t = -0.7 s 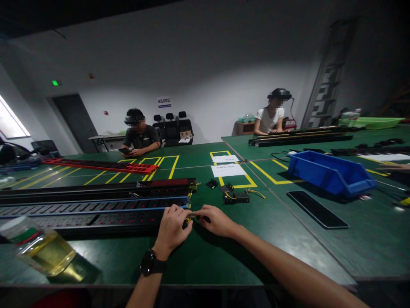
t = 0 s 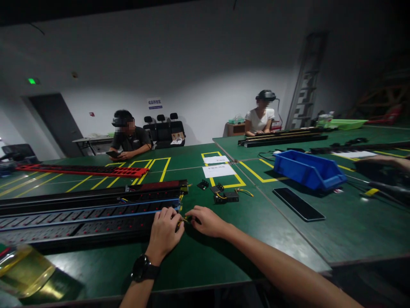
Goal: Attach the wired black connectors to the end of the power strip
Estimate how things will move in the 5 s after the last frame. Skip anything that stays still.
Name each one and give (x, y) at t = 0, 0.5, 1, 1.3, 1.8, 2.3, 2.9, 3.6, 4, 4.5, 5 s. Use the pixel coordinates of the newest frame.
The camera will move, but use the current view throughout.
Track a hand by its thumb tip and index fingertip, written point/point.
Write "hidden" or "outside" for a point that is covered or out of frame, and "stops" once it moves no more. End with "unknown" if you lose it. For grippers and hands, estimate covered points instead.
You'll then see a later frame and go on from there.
small black connector: (220, 187) (220, 187) (217, 190) (213, 195) (207, 197) (189, 216) stops
right hand: (194, 222)/(185, 218) (205, 205)/(201, 202) (218, 201)/(218, 201) (213, 196)/(213, 198) (205, 198)/(206, 200) (189, 227)/(191, 228) (190, 233)/(191, 233) (195, 220)/(195, 220) (196, 224)/(190, 219) stops

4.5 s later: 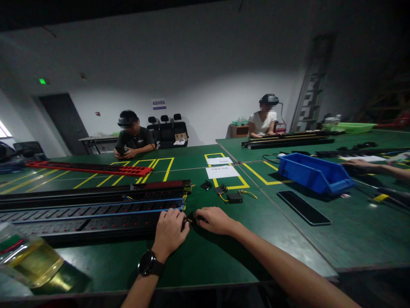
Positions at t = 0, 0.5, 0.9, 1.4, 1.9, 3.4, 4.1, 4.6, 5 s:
curved yellow-green wire: (249, 193) (249, 193) (249, 193) (249, 193) (249, 193) (245, 188) (242, 182) (213, 212) (209, 223)
left hand: (186, 221)/(185, 221) (185, 221)/(185, 221) (185, 221)/(184, 222) (185, 220)/(184, 222) (185, 220)/(184, 222) (184, 220)/(183, 222) (185, 219)/(184, 222) (186, 218)/(189, 216) (194, 225)/(199, 222)
right hand: (199, 223)/(195, 219) (200, 223)/(195, 219) (200, 222)/(195, 219) (199, 222)/(195, 219) (198, 222)/(195, 219) (242, 188)/(242, 189) (243, 183)/(239, 182) (200, 206)/(199, 205) (197, 221)/(194, 218)

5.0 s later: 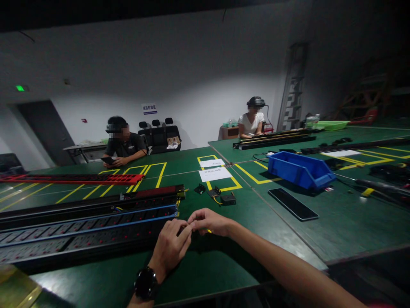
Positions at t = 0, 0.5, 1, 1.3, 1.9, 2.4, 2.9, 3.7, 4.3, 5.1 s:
curved yellow-green wire: (202, 229) (196, 235) (196, 230) (174, 212) (177, 209) stops
left hand: (188, 233)/(193, 229) (187, 231)/(191, 231) (187, 230)/(193, 227) (171, 213)/(174, 209) (174, 209)/(176, 210) (178, 211)/(179, 211) (175, 210)/(177, 208) (174, 211)/(179, 211) stops
right hand: (190, 229)/(188, 225) (192, 227)/(188, 223) (191, 220)/(191, 219) (192, 212)/(194, 212) (191, 216)/(193, 217) (191, 221)/(191, 220) stops

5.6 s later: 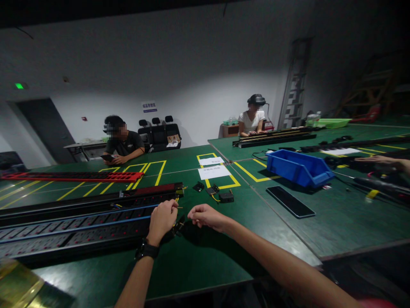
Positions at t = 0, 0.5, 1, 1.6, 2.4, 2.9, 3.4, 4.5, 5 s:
black rectangular module: (226, 197) (226, 197) (226, 197) (226, 197) (226, 197) (226, 195) (225, 191) (182, 216) (181, 213)
right hand: (190, 219)/(189, 219) (190, 219)/(189, 219) (190, 220)/(189, 219) (190, 219)/(189, 219) (194, 211)/(193, 212) (233, 188)/(235, 191) (227, 184)/(225, 185) (188, 212)/(181, 210) (189, 213)/(180, 206)

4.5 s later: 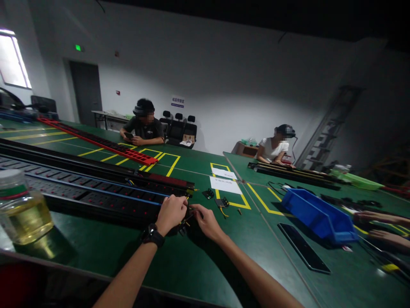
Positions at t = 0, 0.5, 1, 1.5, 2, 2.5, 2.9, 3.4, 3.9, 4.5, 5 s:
yellow-green wire: (224, 212) (224, 212) (224, 212) (224, 212) (224, 212) (224, 212) (224, 212) (224, 212) (220, 207) (194, 191) (195, 190)
right hand: (195, 212)/(188, 208) (195, 213)/(188, 203) (194, 215)/(186, 204) (196, 210)/(190, 204) (195, 211)/(189, 205) (194, 211)/(188, 204) (194, 211)/(188, 204) (195, 209)/(188, 204) (219, 206)/(218, 207) (196, 194)/(195, 190) (199, 190)/(198, 190)

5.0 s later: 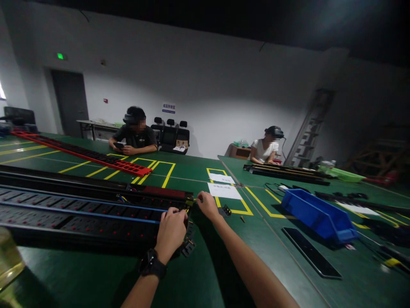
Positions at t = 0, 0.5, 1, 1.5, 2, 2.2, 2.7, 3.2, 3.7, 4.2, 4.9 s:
small black square connector: hidden (207, 202) (204, 197) (199, 199) (201, 196) (199, 198) (198, 199) (197, 200) (198, 202) stops
right hand: (199, 200)/(197, 200) (208, 204)/(208, 197) (206, 200)/(205, 196) (201, 202)/(199, 198) (204, 199)/(203, 195) (203, 200)/(201, 195) (202, 201)/(200, 198) (201, 202)/(199, 198) (194, 205)/(197, 199) (197, 201)/(198, 199) (233, 208)/(231, 205)

